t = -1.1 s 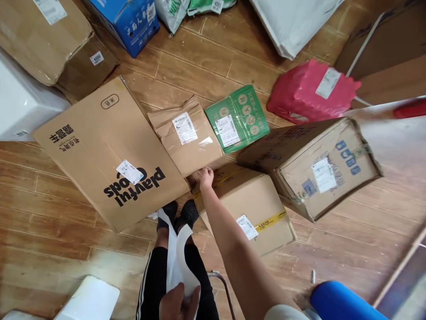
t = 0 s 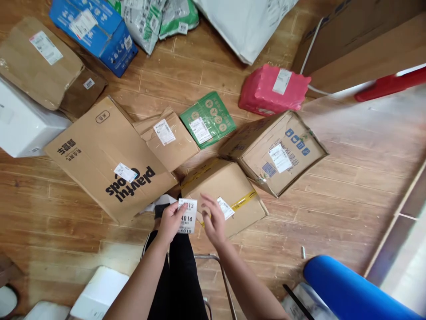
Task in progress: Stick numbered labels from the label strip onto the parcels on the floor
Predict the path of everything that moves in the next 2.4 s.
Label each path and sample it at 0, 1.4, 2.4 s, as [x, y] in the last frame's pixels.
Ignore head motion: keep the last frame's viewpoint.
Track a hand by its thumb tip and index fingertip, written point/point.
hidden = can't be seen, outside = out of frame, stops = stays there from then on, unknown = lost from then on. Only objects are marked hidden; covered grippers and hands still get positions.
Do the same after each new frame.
white numbered label strip: [186, 218] [187, 237] outside
left hand: [187, 203]/[189, 205] [185, 229]/[182, 236] [211, 302]/[202, 307]
right hand: [199, 210]/[195, 201] [204, 146]/[209, 141] [226, 314]/[224, 306]

